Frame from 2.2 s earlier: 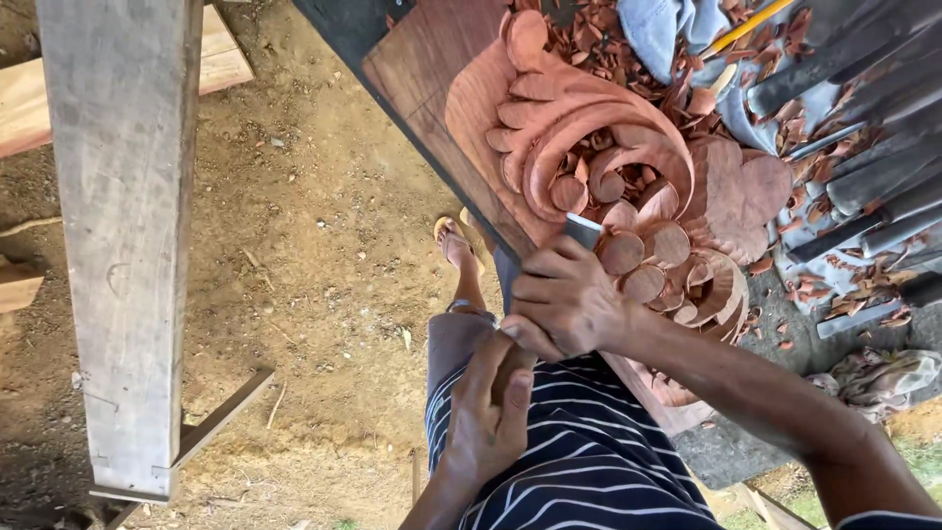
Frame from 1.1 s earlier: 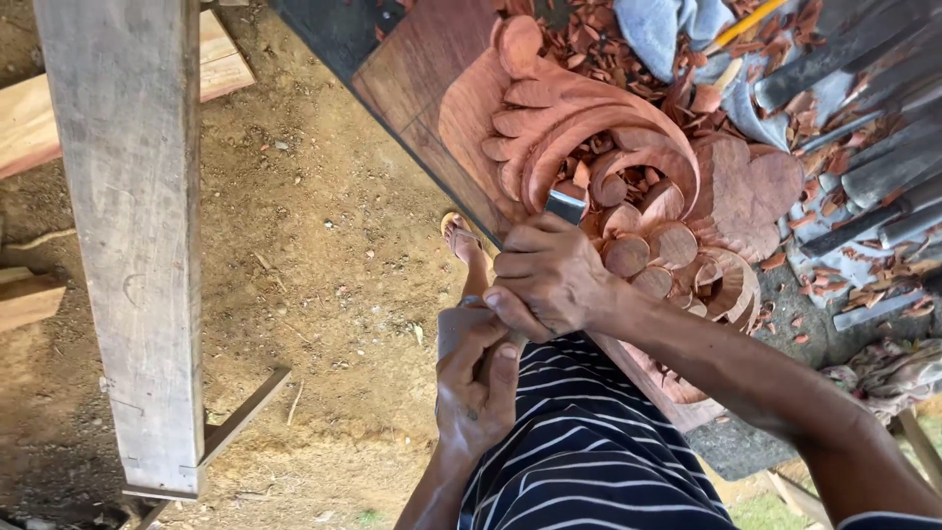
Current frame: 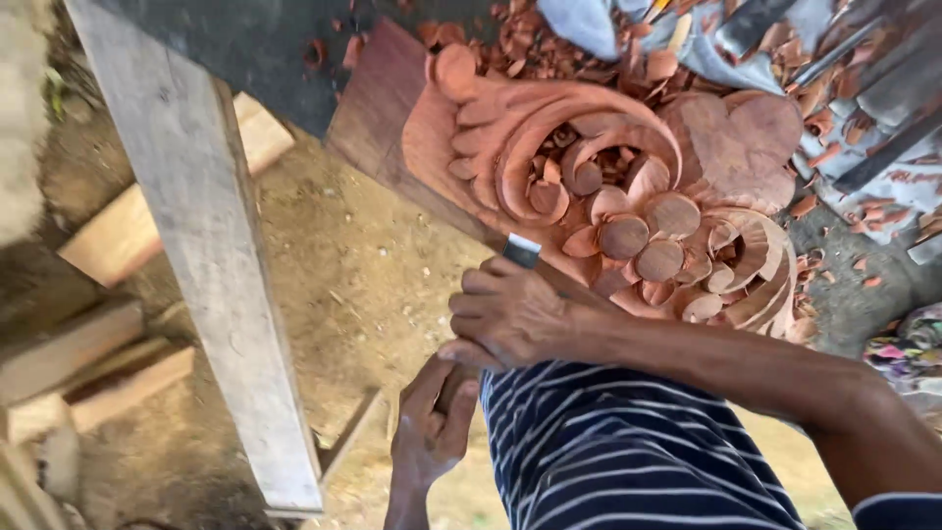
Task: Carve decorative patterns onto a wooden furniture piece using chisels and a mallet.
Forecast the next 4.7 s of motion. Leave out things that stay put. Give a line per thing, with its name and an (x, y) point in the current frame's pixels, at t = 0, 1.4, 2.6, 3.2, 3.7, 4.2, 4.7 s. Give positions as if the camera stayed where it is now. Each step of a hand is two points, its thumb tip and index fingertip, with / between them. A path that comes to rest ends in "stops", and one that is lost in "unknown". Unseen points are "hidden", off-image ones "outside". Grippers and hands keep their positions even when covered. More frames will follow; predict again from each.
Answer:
wide flat chisel with wooden handle: (484, 325) (501, 271) (495, 285) (504, 275) (515, 273) (530, 284) (558, 357)
left hand: (468, 374)/(466, 345) (489, 323)/(480, 303) (476, 339)/(465, 324) (496, 334)/(483, 320) (516, 335)/(505, 327) (499, 374)/(488, 342) (513, 417)/(510, 388)
right hand: (447, 350)/(479, 328) (462, 275)/(489, 282) (467, 322)/(488, 297) (470, 292)/(499, 289) (482, 292)/(514, 292) (489, 292)/(524, 293) (527, 352)/(542, 299)

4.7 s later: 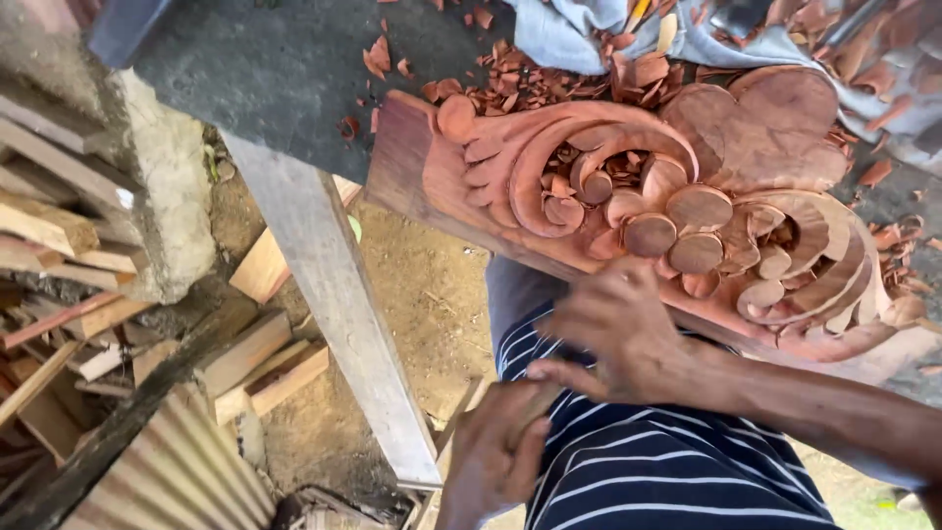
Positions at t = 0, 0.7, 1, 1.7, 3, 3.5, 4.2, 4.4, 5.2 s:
wide flat chisel with wooden handle: (571, 365) (380, 316) (558, 312) (593, 295) (598, 304) (595, 296) (605, 311) (601, 300) (577, 302)
left hand: (537, 419)/(533, 393) (394, 376)/(378, 329) (572, 370)/(563, 329) (622, 341)/(607, 319) (623, 359)/(590, 338) (623, 343)/(605, 328) (653, 405)/(621, 394) (653, 411)/(630, 406) (594, 352)/(578, 336)
right hand: (536, 363)/(546, 315) (683, 110)/(731, 26) (540, 364)/(534, 326) (556, 322)/(586, 309) (565, 335)/(603, 312) (558, 323)/(596, 306) (566, 325)/(605, 301) (559, 314)/(598, 294) (538, 328)/(572, 314)

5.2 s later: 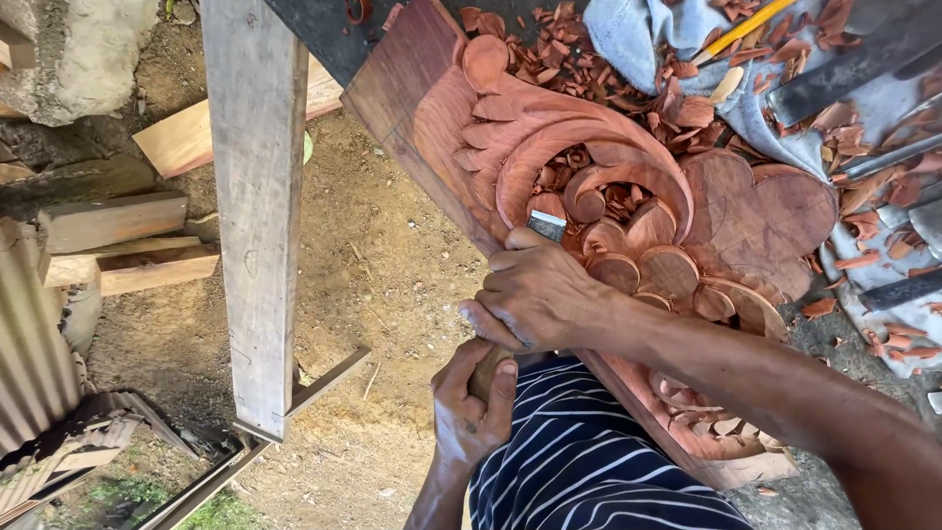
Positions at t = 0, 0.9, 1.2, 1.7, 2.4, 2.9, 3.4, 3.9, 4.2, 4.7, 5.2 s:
wide flat chisel with wooden handle: (515, 306) (520, 310) (524, 295) (523, 299) (519, 300) (517, 300) (517, 286) (521, 294) (529, 395) (430, 397) (398, 341)
left hand: (510, 363)/(499, 341) (513, 366)/(501, 342) (523, 356)/(512, 341) (524, 358)/(513, 340) (517, 362)/(517, 353) (515, 362)/(516, 354) (512, 366)/(514, 349) (512, 365)/(511, 352) (501, 447)/(504, 424) (401, 442)/(417, 402) (366, 385)/(384, 346)
right hand: (467, 315)/(505, 316) (471, 313)/(509, 317) (476, 304)/(513, 310) (476, 303)/(512, 307) (472, 314)/(507, 314) (473, 310)/(504, 310) (475, 315)/(508, 313) (477, 305)/(515, 311) (488, 409)/(523, 405) (492, 318)/(532, 246) (506, 272)/(550, 199)

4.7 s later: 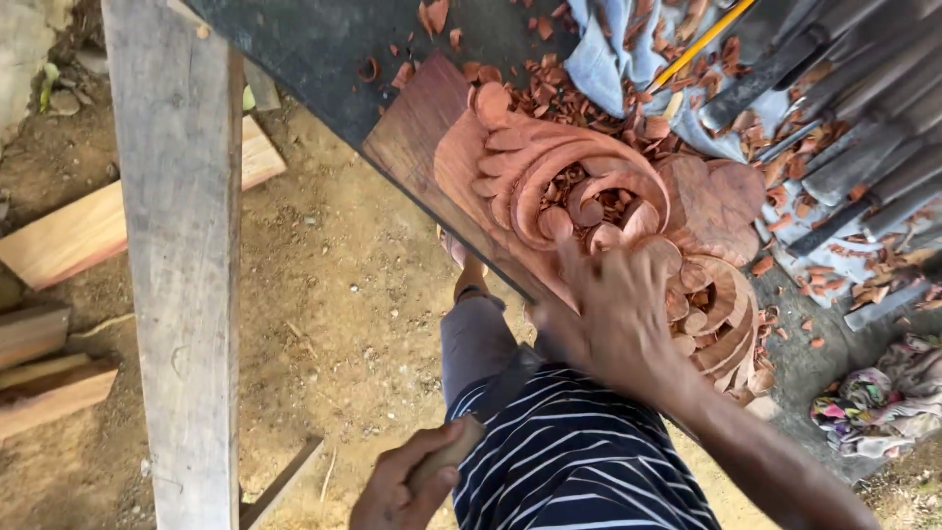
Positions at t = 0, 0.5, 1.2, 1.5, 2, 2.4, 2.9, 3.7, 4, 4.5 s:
wide flat chisel with wooden handle: (474, 423) (428, 377) (450, 339) (510, 307) (517, 294) (522, 293) (522, 295) (533, 297) (520, 311) (521, 298)
left hand: (459, 477)/(462, 432) (410, 427)/(412, 387) (440, 397)/(430, 353) (489, 356)/(486, 339) (502, 345)/(495, 332) (513, 345)/(501, 330) (513, 348)/(501, 329) (529, 353)/(512, 325) (511, 364)/(506, 345) (511, 352)/(516, 338)
right hand: (534, 321)/(553, 249) (536, 277)/(563, 206) (547, 291)/(563, 243) (472, 341)/(486, 307) (473, 310)/(499, 304) (479, 306)/(506, 302) (479, 305)/(502, 303) (493, 309)/(515, 307) (489, 324)/(509, 312) (489, 306)/(519, 307)

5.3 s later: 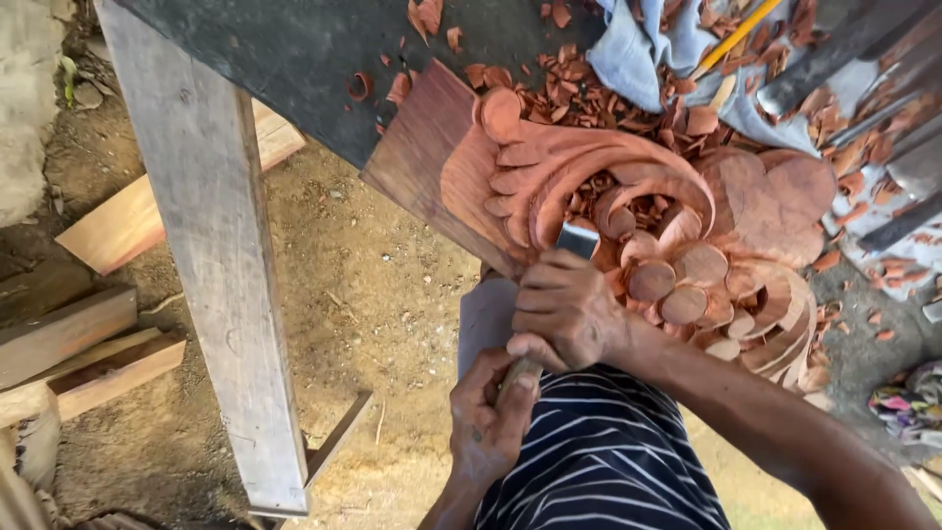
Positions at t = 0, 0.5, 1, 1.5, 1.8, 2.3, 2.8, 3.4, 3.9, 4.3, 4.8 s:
wide flat chisel with wooden handle: (545, 315) (539, 390) (568, 376) (563, 261) (567, 248) (572, 250) (569, 242) (571, 221) (579, 230) (594, 205) (586, 234)
left hand: (526, 371)/(529, 354) (497, 436)/(502, 391) (532, 436)/(523, 390) (540, 317)/(533, 287) (535, 306)/(533, 272) (545, 302)/(542, 291) (535, 296)/(534, 286) (537, 268)/(526, 264) (543, 283)/(533, 275) (555, 241)/(546, 230) (558, 286)/(563, 254)
right hand: (507, 339)/(534, 322) (504, 418)/(532, 391) (540, 437)/(551, 367) (532, 277)/(556, 255) (537, 288)/(568, 246) (535, 266)/(575, 248) (534, 258)/(575, 243) (532, 234)/(576, 234) (539, 248)/(580, 235) (567, 196)/(594, 213) (558, 260)/(578, 227)

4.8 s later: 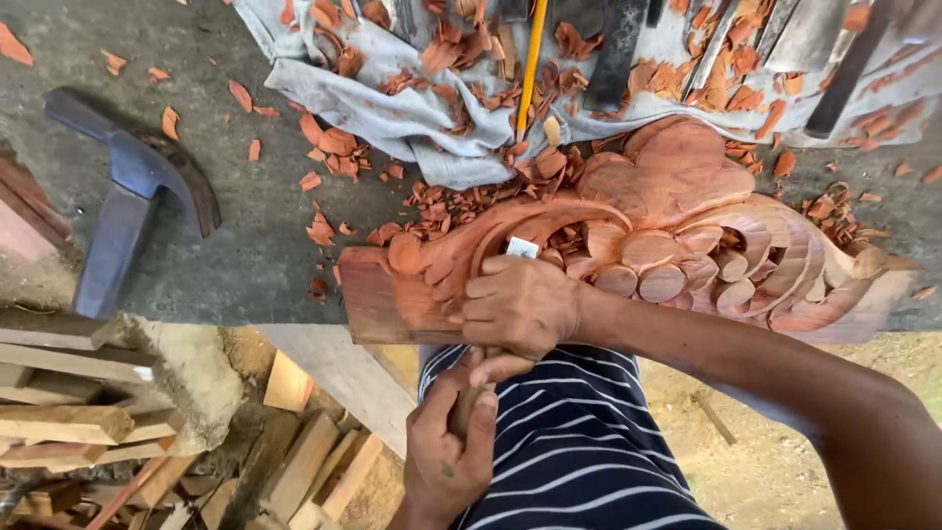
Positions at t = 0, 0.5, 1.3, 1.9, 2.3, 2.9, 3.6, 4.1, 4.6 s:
wide flat chisel with wooden handle: (492, 339) (495, 327) (492, 313) (489, 283) (498, 284) (486, 289) (490, 267) (478, 419) (404, 391)
left hand: (485, 394)/(484, 361) (490, 373)/(485, 352) (482, 360)/(477, 344) (464, 339)/(470, 322) (471, 330)/(474, 318) (459, 342)/(461, 314) (458, 293)/(479, 256) (453, 467)/(476, 435) (388, 453)/(385, 405)
right hand: (472, 380)/(486, 334) (468, 334)/(502, 324) (466, 361)/(498, 318) (459, 288)/(488, 275) (455, 325)/(492, 290) (447, 340)/(483, 301) (452, 283)/(490, 251) (570, 324)/(583, 294) (605, 219)/(617, 209)

